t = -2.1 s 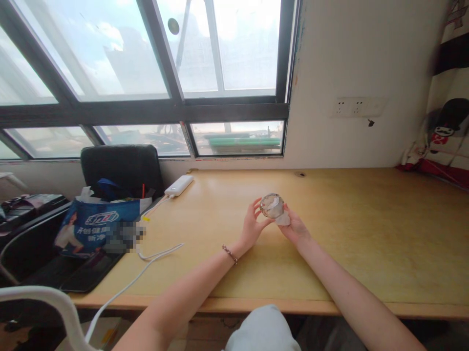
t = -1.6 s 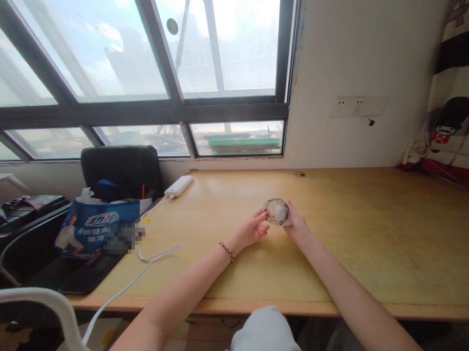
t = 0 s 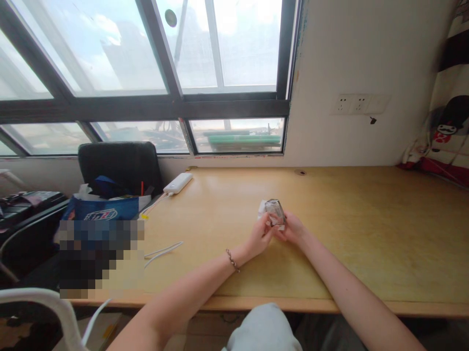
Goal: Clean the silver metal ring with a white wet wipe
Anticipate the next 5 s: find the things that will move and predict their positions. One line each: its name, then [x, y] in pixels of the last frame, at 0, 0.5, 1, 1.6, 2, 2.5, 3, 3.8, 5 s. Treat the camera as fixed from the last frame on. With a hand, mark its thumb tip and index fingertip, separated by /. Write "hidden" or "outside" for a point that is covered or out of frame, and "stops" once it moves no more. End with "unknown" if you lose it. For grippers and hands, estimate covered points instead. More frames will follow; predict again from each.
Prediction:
shiny silver ring: [275, 212] [274, 216] [280, 218] [260, 206] [269, 211] [273, 213] [270, 211] [266, 208] [269, 213]
white wet wipe: [270, 214] [282, 214] [283, 215] [269, 207] [271, 206] [276, 205] [271, 210] [276, 209] [276, 209]
left hand: [280, 229]/[280, 221] [265, 209]/[275, 219] [273, 219]/[275, 222] [258, 208]/[261, 208] [263, 212]/[266, 216] [267, 212]/[272, 216] [262, 211]/[267, 209] [257, 206]/[261, 213] [259, 209]/[263, 218]
right hand: [276, 208]/[270, 213] [283, 202]/[279, 207] [286, 202]/[279, 206] [272, 213]/[268, 201] [279, 206]/[274, 197] [280, 206]/[275, 197] [267, 220]/[256, 214] [279, 205]/[276, 199] [275, 206]/[269, 204]

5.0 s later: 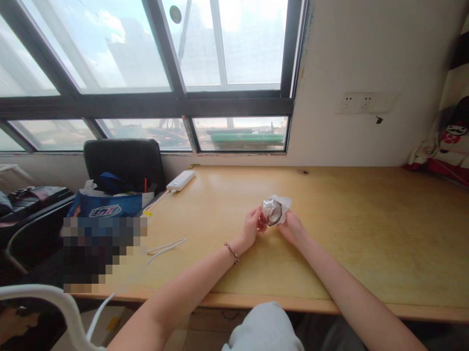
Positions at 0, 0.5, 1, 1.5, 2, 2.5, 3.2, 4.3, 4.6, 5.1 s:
shiny silver ring: [272, 212] [276, 209] [275, 209] [273, 209] [278, 211] [283, 209] [276, 215] [274, 214] [277, 213] [281, 207]
white wet wipe: [279, 208] [280, 213] [283, 213] [284, 214] [276, 219] [268, 210] [272, 213] [267, 211] [267, 199] [268, 214]
left hand: [262, 208]/[266, 217] [278, 221]/[278, 216] [281, 222]/[280, 206] [279, 225]/[279, 210] [282, 226]/[281, 210] [270, 211]/[273, 210] [274, 223]/[281, 225] [267, 219]/[269, 225] [267, 215]/[274, 204] [272, 209]/[280, 211]
right hand: [278, 205]/[272, 203] [283, 203]/[273, 204] [285, 203]/[279, 202] [285, 204]/[288, 191] [287, 200]/[279, 201] [292, 201]/[290, 204] [281, 205]/[278, 207] [280, 205]/[276, 205] [285, 201]/[281, 205] [291, 199]/[287, 200]

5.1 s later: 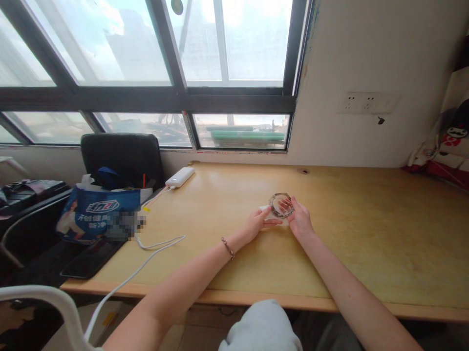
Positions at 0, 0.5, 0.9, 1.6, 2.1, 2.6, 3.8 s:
shiny silver ring: [281, 206] [274, 206] [274, 202] [345, 187] [344, 190] stops
white wet wipe: [267, 213] [268, 213] [262, 208] [273, 214] [273, 213] [265, 202] [288, 202]
left hand: [272, 207]/[280, 210] [271, 210]/[275, 209] [267, 205]/[271, 207] [268, 207]/[271, 211] [271, 211]/[272, 213] [270, 213]/[272, 200] [271, 212]/[268, 197]
right hand: [291, 198]/[287, 199] [285, 201]/[286, 193] [274, 213]/[271, 208] [342, 193]/[345, 191] [343, 195]/[346, 194] [314, 195]/[315, 190] [303, 201]/[299, 201]

